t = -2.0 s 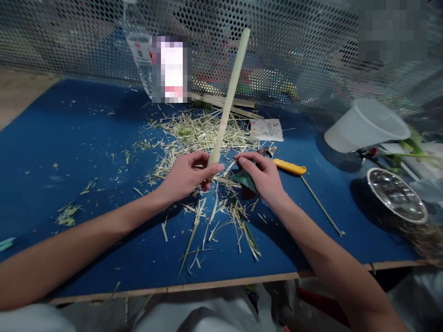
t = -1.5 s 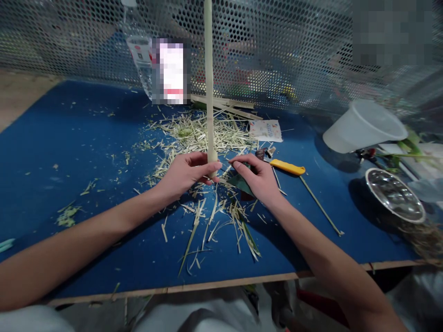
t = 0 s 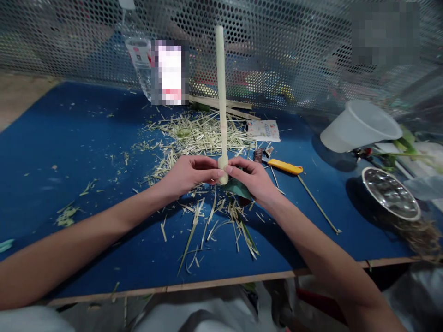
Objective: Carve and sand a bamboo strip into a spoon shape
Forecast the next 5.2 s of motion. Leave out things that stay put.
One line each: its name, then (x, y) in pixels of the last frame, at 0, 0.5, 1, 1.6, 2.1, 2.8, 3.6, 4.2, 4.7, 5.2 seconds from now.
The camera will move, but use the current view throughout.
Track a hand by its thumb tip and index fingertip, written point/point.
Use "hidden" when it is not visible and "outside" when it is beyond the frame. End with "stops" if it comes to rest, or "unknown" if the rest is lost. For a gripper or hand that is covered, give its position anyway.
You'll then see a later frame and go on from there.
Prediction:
bamboo strip with partly carved spoon head: (222, 106) (224, 108) (208, 94) (156, 199) (164, 202) (185, 203) (186, 208) (181, 200) (182, 203) (185, 203)
yellow utility knife: (282, 166) (282, 166) (282, 166) (282, 166) (282, 166) (295, 141) (235, 182) (241, 170) (235, 171) (238, 174)
green sandpaper piece: (238, 187) (239, 189) (239, 189) (251, 165) (248, 140) stops
left hand: (227, 177)/(223, 172) (229, 178)/(223, 176) (226, 173)/(225, 170) (218, 174)/(212, 182) (213, 167)/(209, 175) (219, 163)/(225, 167) (226, 180)/(227, 164) (210, 156)/(214, 154) (210, 158)/(212, 161) (223, 171)/(216, 164)
right hand: (224, 169)/(224, 169) (224, 170)/(227, 173) (227, 171)/(229, 171) (239, 163)/(235, 160) (256, 154)/(255, 136) (288, 149)/(292, 140) (228, 186)/(226, 169) (233, 178)/(232, 158) (233, 185)/(227, 166) (236, 183)/(234, 168)

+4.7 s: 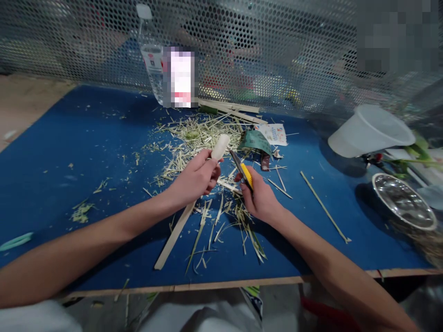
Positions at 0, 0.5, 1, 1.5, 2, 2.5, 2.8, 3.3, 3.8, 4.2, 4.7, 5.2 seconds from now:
bamboo strip with partly carved spoon head: (192, 203) (195, 203) (196, 202) (196, 203) (195, 205) (203, 185) (203, 191) (203, 193) (206, 190) (209, 189) (205, 192) (206, 193)
yellow utility knife: (245, 172) (249, 175) (245, 178) (246, 177) (245, 177) (245, 155) (240, 159) (241, 159) (242, 157) (243, 157) (239, 159) (235, 156)
left hand: (219, 160)/(222, 162) (233, 173)/(226, 166) (240, 176)/(229, 169) (240, 175)/(231, 165) (237, 174)/(230, 167) (239, 151)/(226, 151) (237, 157)/(224, 156) (235, 158)/(227, 158) (237, 157)/(229, 158) (238, 155)/(228, 158) (236, 149)/(225, 152) (241, 162)/(230, 153)
right hand: (241, 186)/(236, 167) (245, 185)/(242, 169) (239, 184)/(237, 166) (239, 183)/(237, 167) (238, 181)/(236, 168) (231, 157)/(230, 148) (229, 162)/(229, 154) (230, 163)/(231, 156) (232, 162)/(233, 156) (233, 160)/(234, 156) (230, 163)/(231, 160) (234, 164)/(232, 156)

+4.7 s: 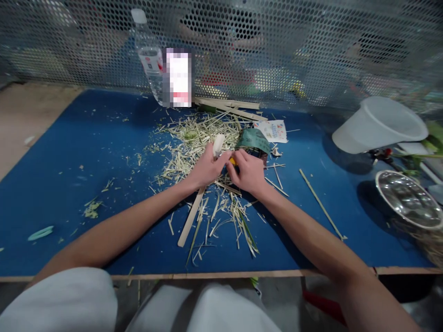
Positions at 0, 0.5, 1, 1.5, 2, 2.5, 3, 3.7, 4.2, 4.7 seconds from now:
bamboo strip with partly carved spoon head: (201, 191) (202, 192) (206, 198) (205, 197) (205, 198) (204, 199) (201, 194) (201, 195) (195, 173) (197, 164)
carved bamboo spoon: hidden hidden hidden hidden hidden hidden hidden (231, 97) (239, 90) (233, 139)
left hand: (230, 150)/(221, 153) (235, 163)/(225, 153) (236, 163)/(225, 159) (235, 166)/(225, 158) (235, 163)/(225, 163) (232, 159)/(224, 160) (214, 147)/(215, 153) (213, 145)/(215, 154) (202, 125)/(206, 125) (196, 114)/(202, 105)
right hand: (226, 163)/(228, 159) (230, 164)/(228, 156) (234, 156)/(234, 154) (230, 165)/(231, 162) (231, 161)/(231, 159) (231, 160)/(233, 157) (239, 120)/(236, 120) (247, 99)/(248, 97) (255, 124)/(252, 131) (244, 171)/(239, 172)

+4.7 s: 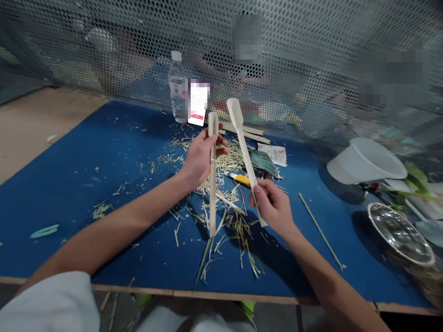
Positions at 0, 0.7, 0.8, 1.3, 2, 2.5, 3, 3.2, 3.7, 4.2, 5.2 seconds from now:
bamboo strip with partly carved spoon head: (213, 177) (219, 168) (220, 168) (221, 168) (221, 168) (221, 168) (222, 168) (222, 168) (222, 168) (223, 168) (218, 174)
carved bamboo spoon: (246, 159) (233, 167) (234, 168) (237, 167) (236, 168) (236, 168) (236, 168) (236, 168) (238, 168) (236, 168) (260, 148)
left hand: (218, 135)/(225, 128) (224, 133)/(225, 113) (225, 133)/(228, 114) (224, 131)/(235, 126) (226, 134)/(237, 130) (226, 134)/(236, 131) (228, 133)/(237, 132) (229, 134)/(237, 134) (229, 134)/(240, 132) (230, 136)/(240, 132) (222, 138)/(229, 135)
right hand: (254, 188)/(249, 189) (239, 202)/(235, 199) (237, 203)/(234, 199) (240, 202)/(236, 199) (242, 199)/(235, 200) (241, 201)/(236, 200) (239, 202)/(235, 199) (239, 202)/(234, 200) (241, 201)/(236, 198) (239, 203)/(235, 200) (262, 181)/(258, 178)

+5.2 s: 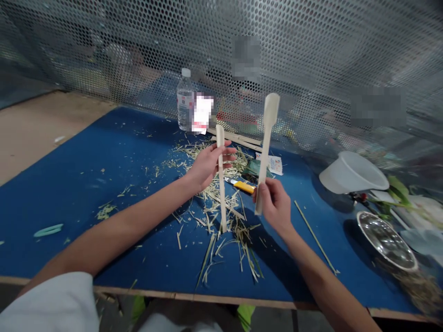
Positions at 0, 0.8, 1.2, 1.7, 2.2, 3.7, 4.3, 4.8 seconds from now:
bamboo strip with partly carved spoon head: (221, 179) (217, 180) (209, 181) (213, 183) (217, 191) (219, 196) (222, 196) (222, 198)
carved bamboo spoon: (265, 155) (258, 139) (264, 156) stops
yellow utility knife: (243, 186) (243, 186) (243, 186) (242, 182) (259, 163) (255, 171) stops
left hand: (226, 146)/(232, 144) (224, 145)/(228, 144) (222, 144)/(228, 143) (232, 148)/(239, 146) (234, 158)/(232, 161) (242, 169)/(240, 163) (246, 169)/(239, 166) (247, 171)/(237, 171)
right hand: (261, 186)/(258, 184) (270, 158)/(271, 152) (245, 171)/(246, 171) (242, 184)/(241, 179) (244, 168)/(243, 161) (239, 173)/(240, 170) (240, 174)/(238, 170) (241, 175)/(239, 174)

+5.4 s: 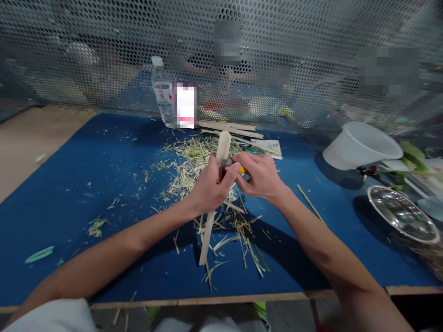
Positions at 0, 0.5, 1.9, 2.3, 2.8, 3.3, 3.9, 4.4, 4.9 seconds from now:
right hand: (232, 170)/(231, 170) (232, 170)/(231, 169) (231, 166)/(228, 161) (231, 164)/(228, 160) (229, 164)/(227, 162) (231, 163)/(228, 160) (231, 166)/(231, 164) (231, 164)/(230, 163) (233, 167)/(232, 167)

